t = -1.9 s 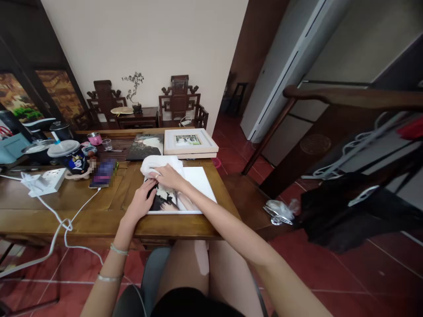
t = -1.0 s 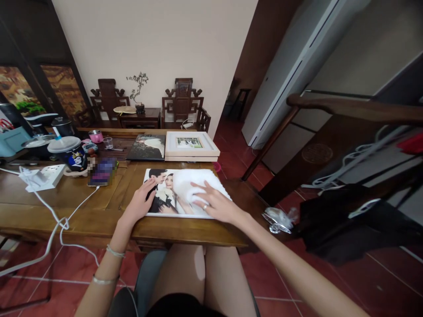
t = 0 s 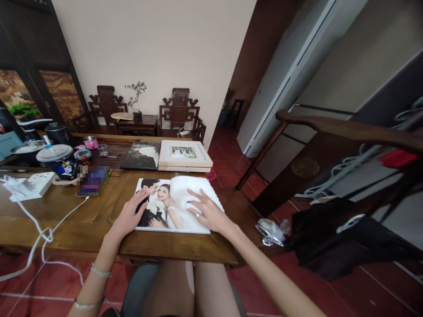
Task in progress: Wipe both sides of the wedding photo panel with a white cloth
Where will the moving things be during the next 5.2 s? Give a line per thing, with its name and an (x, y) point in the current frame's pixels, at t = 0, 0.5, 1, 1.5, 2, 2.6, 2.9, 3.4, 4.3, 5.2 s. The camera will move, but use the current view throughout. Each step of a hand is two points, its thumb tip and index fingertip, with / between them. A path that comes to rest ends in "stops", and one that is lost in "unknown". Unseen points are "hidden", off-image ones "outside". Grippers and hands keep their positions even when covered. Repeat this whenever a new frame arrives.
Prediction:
white fluffy cloth: (195, 196) (197, 220) (192, 191) (191, 216) (193, 206) (196, 190) (200, 204) (194, 192) (192, 204) (196, 217)
right hand: (188, 210)/(184, 208) (192, 247)/(187, 251) (182, 204)/(179, 202) (185, 238)/(181, 238) (184, 224)/(179, 221) (189, 197)/(184, 197) (191, 219)/(187, 217) (187, 202)/(182, 201) (187, 218)/(183, 218) (192, 238)/(188, 238)

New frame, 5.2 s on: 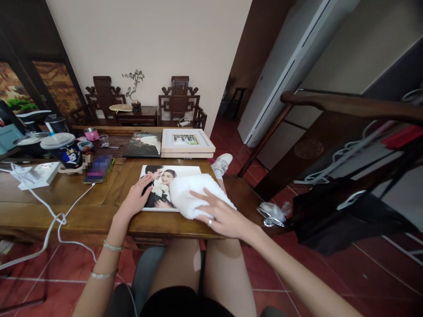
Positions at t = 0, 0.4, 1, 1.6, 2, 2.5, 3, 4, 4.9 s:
white fluffy cloth: (200, 197) (194, 167) (203, 204) (197, 176) (200, 199) (196, 173) (189, 185) (178, 172) (198, 179)
right hand: (197, 216)/(193, 217) (185, 172)/(181, 173) (201, 226)/(198, 228) (188, 189)/(184, 188) (196, 217)/(192, 219) (188, 180)/(185, 182) (184, 200)/(178, 202) (168, 182)/(162, 182) (188, 189)/(184, 188)

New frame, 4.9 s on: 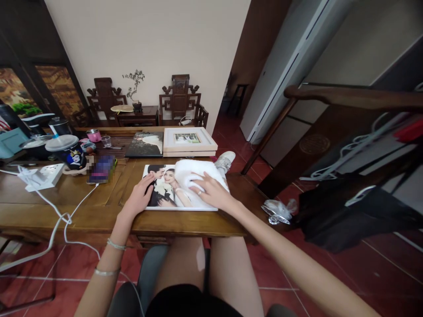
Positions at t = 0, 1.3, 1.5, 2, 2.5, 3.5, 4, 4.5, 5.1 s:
white fluffy cloth: (200, 177) (189, 170) (167, 167) (191, 167) (207, 199) (203, 191) (195, 166) (202, 193) (194, 168)
right hand: (191, 187)/(187, 186) (178, 176)/(174, 176) (156, 171)/(153, 175) (182, 170)/(177, 171) (202, 219)/(199, 221) (197, 208)/(195, 209) (185, 170)/(184, 175) (196, 211)/(192, 211) (185, 176)/(180, 175)

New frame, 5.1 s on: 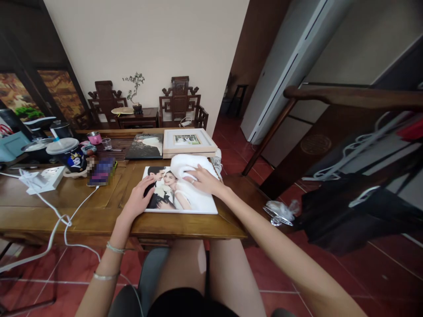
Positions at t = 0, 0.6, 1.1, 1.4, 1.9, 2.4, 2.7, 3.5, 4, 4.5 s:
white fluffy cloth: (194, 169) (192, 205) (191, 167) (192, 188) (196, 172) (201, 198) (193, 187) (189, 206) (177, 166) (192, 200)
right hand: (185, 178)/(180, 177) (187, 227)/(179, 229) (180, 174)/(177, 174) (183, 205)/(176, 204) (190, 181)/(185, 182) (194, 220)/(188, 221) (191, 204)/(187, 205) (186, 230)/(177, 230) (167, 172)/(165, 175) (187, 220)/(181, 220)

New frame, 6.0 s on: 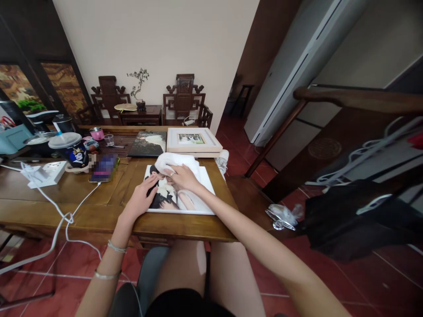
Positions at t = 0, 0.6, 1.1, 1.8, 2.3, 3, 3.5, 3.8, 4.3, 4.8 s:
white fluffy cloth: (177, 166) (191, 169) (209, 202) (198, 166) (208, 208) (189, 170) (192, 197) (181, 167) (190, 204) (199, 180)
right hand: (166, 170)/(162, 174) (183, 170)/(179, 171) (203, 222)/(198, 223) (191, 168)/(188, 173) (205, 233)/(200, 235) (179, 178)/(174, 180) (184, 216)/(178, 214) (172, 175)/(167, 176) (179, 223)/(173, 224) (186, 191)/(183, 189)

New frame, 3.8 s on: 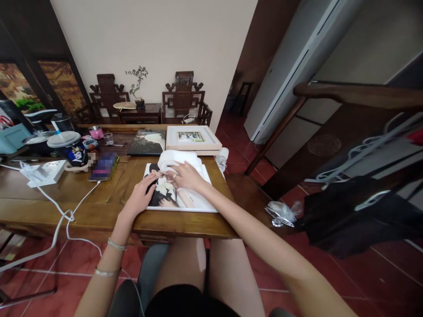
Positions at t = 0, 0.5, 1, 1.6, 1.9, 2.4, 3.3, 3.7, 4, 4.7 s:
white fluffy cloth: (180, 165) (189, 201) (198, 178) (180, 202) (192, 188) (163, 163) (206, 205) (199, 165) (203, 175) (200, 174)
left hand: (156, 185)/(161, 176) (156, 185)/(161, 176) (156, 185)/(161, 177) (151, 178)/(156, 171) (158, 184)/(161, 176) stops
right hand: (171, 173)/(166, 174) (178, 220)/(173, 221) (185, 189)/(182, 187) (176, 226)/(171, 228) (186, 201)/(180, 201) (152, 166)/(152, 173) (198, 227)/(195, 230) (190, 168)/(188, 173) (192, 186)/(190, 186) (190, 182)/(186, 182)

